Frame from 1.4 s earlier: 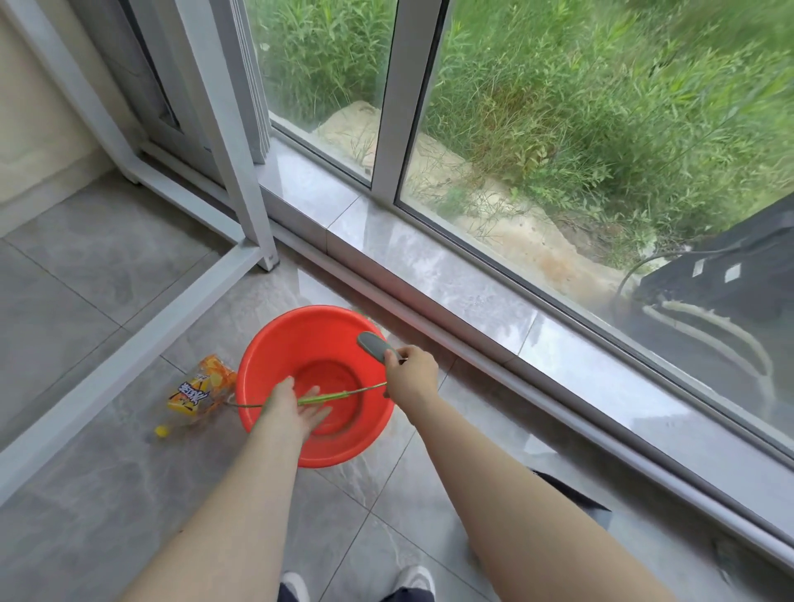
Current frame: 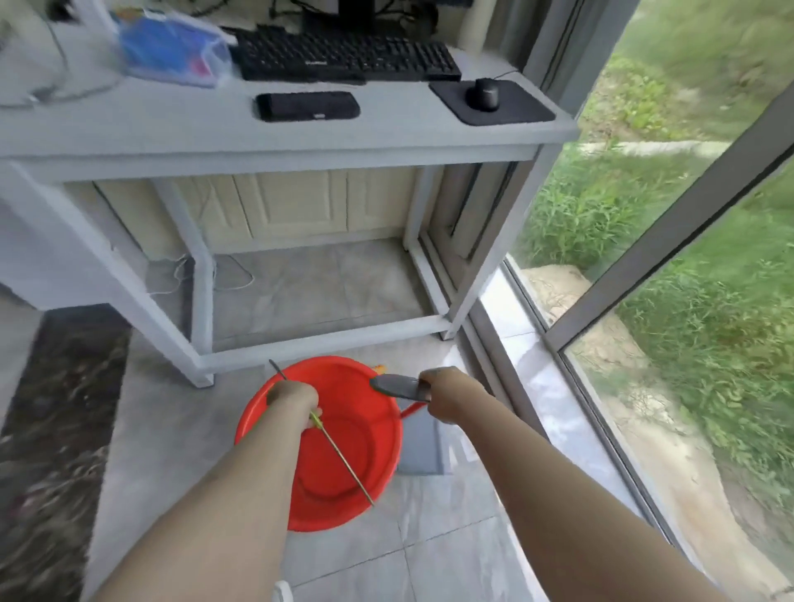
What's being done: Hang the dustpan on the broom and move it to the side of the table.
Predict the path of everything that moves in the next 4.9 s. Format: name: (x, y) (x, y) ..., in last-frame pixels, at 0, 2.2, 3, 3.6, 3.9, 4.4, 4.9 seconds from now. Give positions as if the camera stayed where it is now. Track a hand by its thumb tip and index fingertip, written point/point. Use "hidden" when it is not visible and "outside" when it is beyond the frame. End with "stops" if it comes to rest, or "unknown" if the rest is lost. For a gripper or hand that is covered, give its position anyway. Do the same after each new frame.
red plastic bucket: (325, 444) outside outside outside outside outside outside
gray dustpan with long red handle: (419, 441) (110, 369) (101, 333) (111, 323) stops
left hand: (302, 406)/(301, 393) outside outside outside outside outside outside
right hand: (436, 399)/(422, 391) outside outside outside outside outside outside

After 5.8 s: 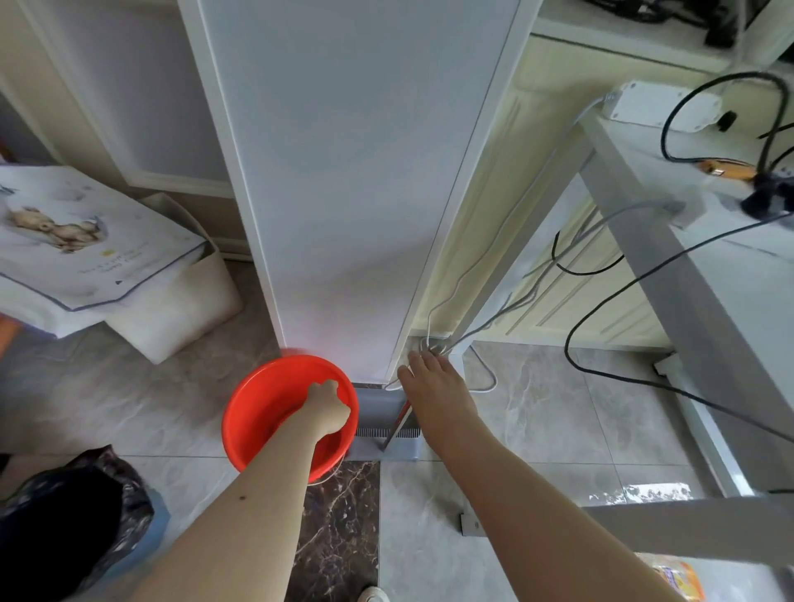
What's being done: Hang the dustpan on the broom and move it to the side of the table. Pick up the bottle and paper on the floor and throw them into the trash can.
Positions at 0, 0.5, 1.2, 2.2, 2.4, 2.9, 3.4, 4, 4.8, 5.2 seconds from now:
left hand: (339, 403)/(331, 378) (324, 400)/(321, 366) (522, 559)/(527, 595) outside outside outside outside outside/(759, 589) (682, 599)/(653, 552) (678, 597)/(650, 564)
right hand: (424, 384)/(407, 359) (424, 402)/(400, 372) outside/(666, 587) unknown

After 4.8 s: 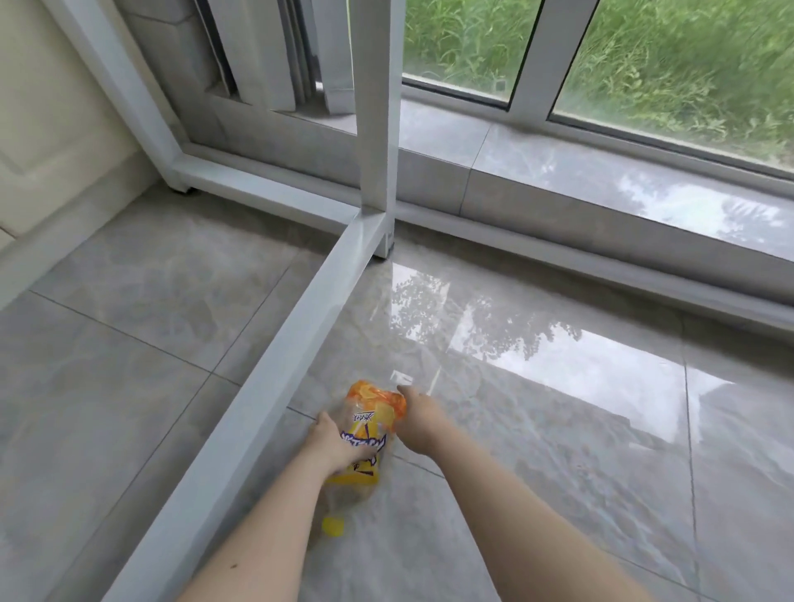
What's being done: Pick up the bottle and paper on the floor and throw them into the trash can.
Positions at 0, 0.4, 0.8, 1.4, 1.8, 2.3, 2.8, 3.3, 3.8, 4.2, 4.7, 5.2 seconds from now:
plastic bottle with orange label: (362, 444) (365, 446) (392, 445) (549, 461) outside hidden hidden hidden hidden hidden outside outside
left hand: (383, 447)/(328, 423) (381, 447)/(345, 434) (409, 438)/(366, 439) (569, 461)/(508, 447) outside unknown
right hand: (397, 417)/(399, 382) (403, 412)/(405, 394) (422, 409)/(429, 397) (599, 432)/(604, 419) outside unknown

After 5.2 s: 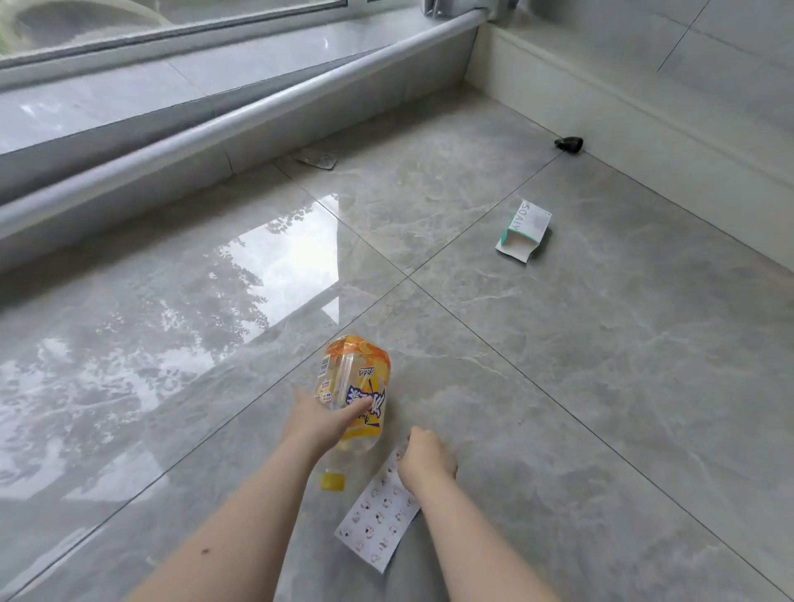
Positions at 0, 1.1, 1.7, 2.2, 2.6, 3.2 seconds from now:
plastic bottle with orange label: (351, 400) (76, 231) hidden hidden hidden hidden
white printed paper slip: (380, 511) (367, 317) hidden hidden hidden hidden
left hand: (373, 398)/(333, 403) (166, 186)/(13, 333) unknown
right hand: (412, 454)/(406, 450) (488, 270)/(449, 263) unknown

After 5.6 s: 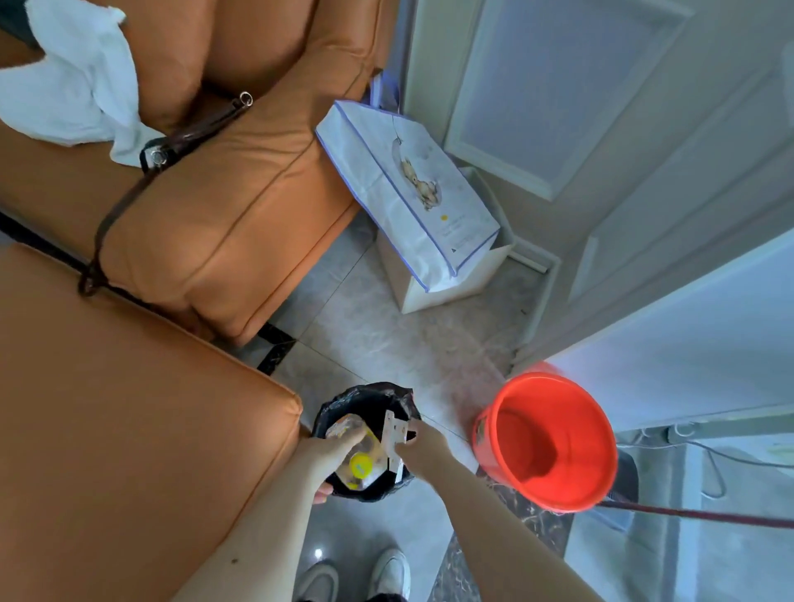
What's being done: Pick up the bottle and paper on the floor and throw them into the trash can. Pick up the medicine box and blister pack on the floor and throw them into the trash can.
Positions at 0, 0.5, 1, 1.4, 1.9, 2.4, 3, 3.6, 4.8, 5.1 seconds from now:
white printed paper slip: (395, 441) (377, 420) (386, 453) (386, 453) hidden hidden hidden hidden hidden hidden
left hand: (365, 428)/(334, 457) (346, 420)/(326, 428) (361, 376)/(350, 387) (417, 334)/(402, 335) (705, 421)/(648, 421) outside unknown
right hand: (399, 444)/(399, 426) (397, 439)/(389, 435) (408, 397)/(396, 394) (465, 369)/(455, 357) (775, 534)/(738, 498) unknown

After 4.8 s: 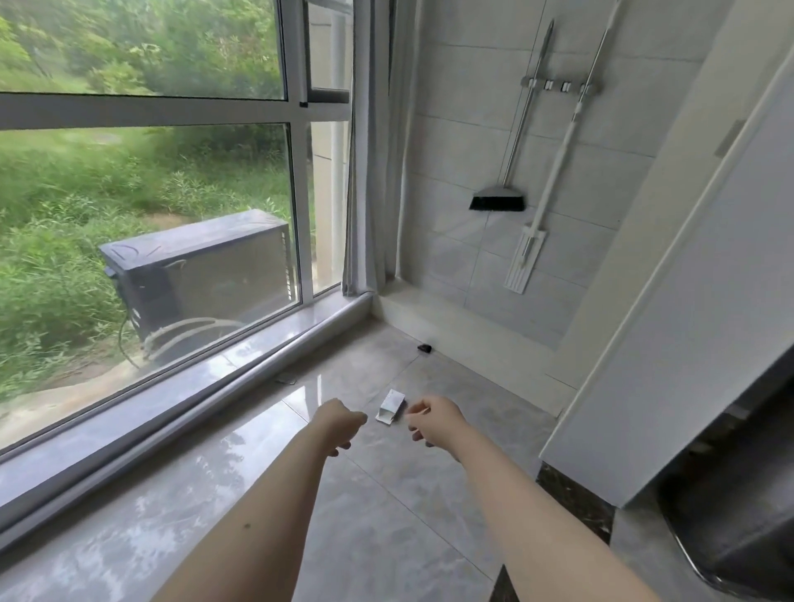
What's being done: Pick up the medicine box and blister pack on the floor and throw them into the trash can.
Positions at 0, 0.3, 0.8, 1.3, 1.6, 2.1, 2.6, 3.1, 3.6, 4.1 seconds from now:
left hand: (361, 417)/(355, 424) (355, 373)/(350, 378) (328, 307)/(325, 313) (311, 278)/(312, 283) (299, 275)/(297, 281) (270, 286)/(272, 284) (284, 327)/(282, 324) (287, 366)/(288, 367) (282, 375)/(280, 380) (286, 378)/(279, 379)
right hand: (414, 417)/(411, 420) (400, 376)/(394, 375) (365, 308)/(360, 305) (344, 274)/(340, 273) (329, 269)/(326, 269) (295, 276)/(291, 276) (301, 317)/(298, 315) (299, 362)/(296, 362) (296, 375)/(300, 375) (299, 377)/(299, 380)

